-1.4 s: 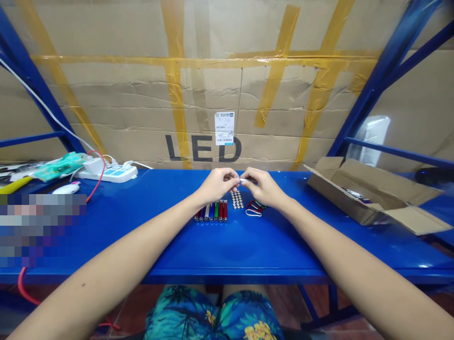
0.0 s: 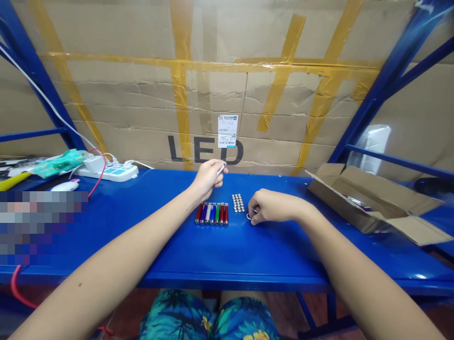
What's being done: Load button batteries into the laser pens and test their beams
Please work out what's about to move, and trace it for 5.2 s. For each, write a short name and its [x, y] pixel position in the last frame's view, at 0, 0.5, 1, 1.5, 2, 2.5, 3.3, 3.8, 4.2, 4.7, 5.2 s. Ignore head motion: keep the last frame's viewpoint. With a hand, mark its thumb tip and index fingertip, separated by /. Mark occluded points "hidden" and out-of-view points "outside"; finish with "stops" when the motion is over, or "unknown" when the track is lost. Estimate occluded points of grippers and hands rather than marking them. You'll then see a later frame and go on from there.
silver laser pen: [221, 170] hidden hidden hidden [236, 185] [234, 182] [238, 183] [242, 178] stops
silver carabiner: [250, 216] [252, 204] [249, 188] [246, 180] [245, 180] [243, 179] hidden hidden hidden hidden hidden
left hand: [225, 162]/[226, 164] [233, 168]/[233, 169] [243, 184]/[246, 185] [242, 183]/[242, 184] [242, 185]/[247, 174] [240, 181]/[238, 183] [243, 187]/[242, 180] [207, 150]/[227, 160] [209, 149]/[231, 159] [211, 149]/[232, 158] [214, 153]/[233, 162]
right hand: [254, 223]/[255, 222] [251, 200]/[253, 205] [246, 185]/[247, 189] [247, 182]/[238, 186] [247, 184]/[238, 187] [248, 181]/[240, 182] [245, 184]/[241, 186] [251, 177]/[246, 180] stops

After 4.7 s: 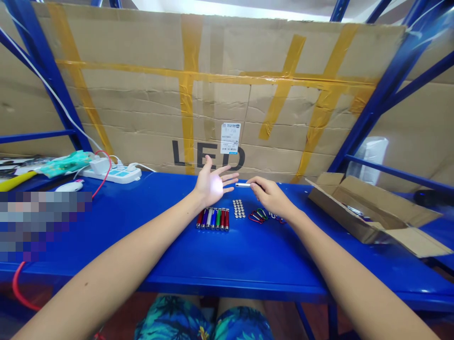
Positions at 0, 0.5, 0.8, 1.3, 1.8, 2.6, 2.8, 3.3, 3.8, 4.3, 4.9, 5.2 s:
silver laser pen: [243, 185] [245, 186] [244, 185] [245, 183] [246, 185] [247, 184] [246, 184] [248, 185] [248, 185] [247, 187] [237, 194] [236, 197]
left hand: [215, 155]/[234, 164] [217, 159]/[235, 169] [218, 159]/[234, 170] [214, 159]/[234, 170] [218, 158]/[235, 172] [221, 159]/[238, 173] [214, 158]/[233, 169] [216, 158]/[234, 170] [218, 159]/[235, 171] [239, 177]/[241, 179] [231, 192]/[233, 192] [230, 194]/[233, 196]
right hand: [251, 184]/[246, 188] [252, 183]/[247, 188] [251, 183]/[247, 188] [252, 183]/[246, 185] [253, 184]/[246, 186] [247, 186]/[244, 185] [248, 185]/[246, 185] [249, 185]/[247, 186] [248, 186]/[246, 188] [247, 187]/[246, 188] [246, 194]/[242, 195] [244, 197]/[242, 199]

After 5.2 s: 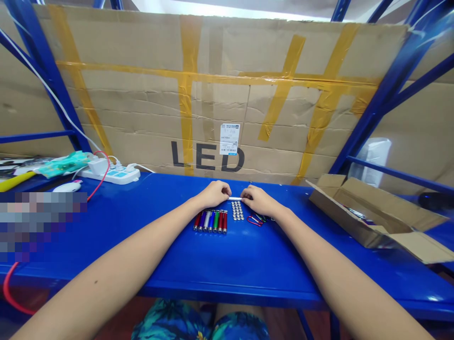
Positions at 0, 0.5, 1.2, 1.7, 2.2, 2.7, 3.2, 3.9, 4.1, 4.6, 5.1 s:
red laser pen: [225, 222] [225, 222] [225, 223] [233, 231] [262, 210] [261, 204] [260, 203] [259, 203] [255, 203] [251, 204] [251, 202]
left hand: [228, 196]/[231, 198] [229, 197]/[231, 198] [227, 209]/[226, 209] [229, 196]/[227, 197] [237, 215]/[240, 219] [239, 219]/[243, 223] [237, 219]/[241, 224] [233, 222]/[231, 223] [234, 216]/[232, 216] [247, 198]/[252, 199] [249, 196]/[254, 197]
right hand: [243, 198]/[241, 200] [243, 199]/[240, 200] [231, 221]/[221, 223] [234, 245]/[241, 237] [275, 216]/[259, 204] [269, 210]/[257, 200] [270, 210]/[257, 204] [266, 212]/[257, 210] [262, 211]/[255, 209] [258, 214]/[248, 210] [255, 207]/[252, 203]

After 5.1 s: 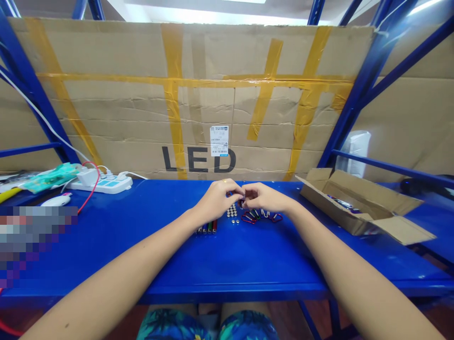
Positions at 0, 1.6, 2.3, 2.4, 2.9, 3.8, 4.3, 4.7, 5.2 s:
red laser pen: [243, 201] [249, 192] [247, 193] [247, 185] [243, 197] [244, 194] [243, 197] [242, 199] [241, 204]
silver button battery: [237, 222] [237, 222] [237, 222] [237, 222] [237, 222] [237, 222] [237, 216] [236, 211] [236, 205]
silver button battery: [233, 222] [233, 222] [236, 221] [236, 221] [237, 199] hidden hidden hidden hidden
left hand: [240, 195]/[245, 197] [265, 285]/[274, 291] [233, 220]/[234, 225] [232, 221]/[235, 224] [235, 199]/[238, 201] [238, 212]/[237, 213] [238, 223]/[238, 227] [238, 215]/[242, 218] [236, 204]/[241, 206]
right hand: [247, 206]/[244, 202] [251, 198]/[244, 197] [247, 199]/[240, 197] [244, 196]/[241, 192] [245, 204]/[238, 201] [247, 202]/[240, 200] [244, 205]/[238, 202] [246, 207]/[241, 205] [242, 213]/[239, 212]

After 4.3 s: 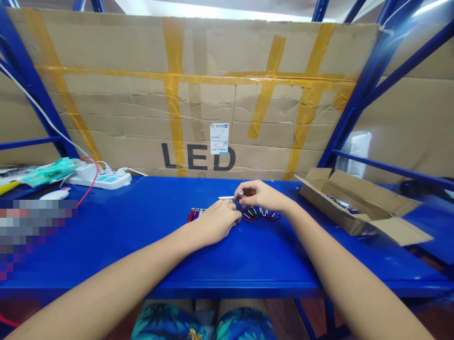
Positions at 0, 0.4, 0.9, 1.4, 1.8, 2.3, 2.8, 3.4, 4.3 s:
silver button battery: [236, 214] [235, 209] [234, 203] hidden hidden hidden hidden hidden hidden
silver pen end cap: hidden hidden hidden hidden hidden [217, 191] [230, 191] [230, 192] [230, 194]
left hand: [236, 220]/[236, 225] [236, 213]/[240, 216] [235, 201]/[239, 204] [217, 198]/[219, 203] [213, 200]/[212, 202] [216, 192]/[219, 193] [228, 192]/[233, 192] [229, 192]/[230, 195] [228, 194]/[229, 198]
right hand: [242, 203]/[236, 200] [244, 205]/[239, 203] [240, 211]/[237, 210] [239, 202]/[238, 201] [238, 203]/[237, 202] [241, 199]/[233, 196] [238, 197]/[229, 197] [235, 193]/[230, 195] [234, 191]/[232, 200]

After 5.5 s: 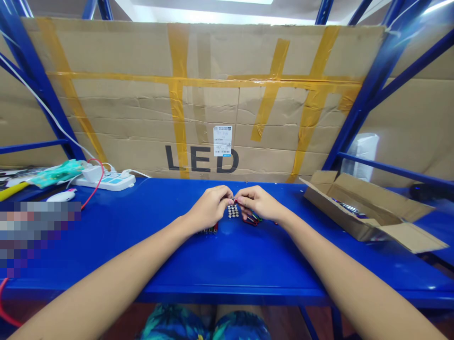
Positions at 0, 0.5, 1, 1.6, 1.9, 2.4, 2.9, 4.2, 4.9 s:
red laser pen: [237, 200] [241, 185] [248, 190] [247, 191] [247, 191] [250, 187] [249, 189] [248, 183] [250, 193]
red carabiner: [250, 221] [250, 221] [250, 221] [251, 229] [251, 234] [240, 196] [241, 196] [237, 199] [240, 200]
silver pen end cap: [234, 201] [238, 194] hidden hidden hidden hidden hidden [242, 188] [246, 201]
left hand: [231, 199]/[232, 203] [237, 200]/[235, 202] [245, 216]/[245, 218] [250, 232]/[253, 229] [248, 235]/[250, 235] [241, 195]/[239, 194] [240, 198]/[244, 194] [240, 200]/[243, 201] [239, 203]/[242, 208]
right hand: [234, 200]/[238, 208] [239, 185]/[239, 186] [246, 191]/[243, 187] [246, 192]/[242, 188] [246, 192]/[242, 187] [245, 197]/[240, 195] [239, 193]/[247, 200] [249, 173]/[249, 182] [247, 182]/[249, 192]

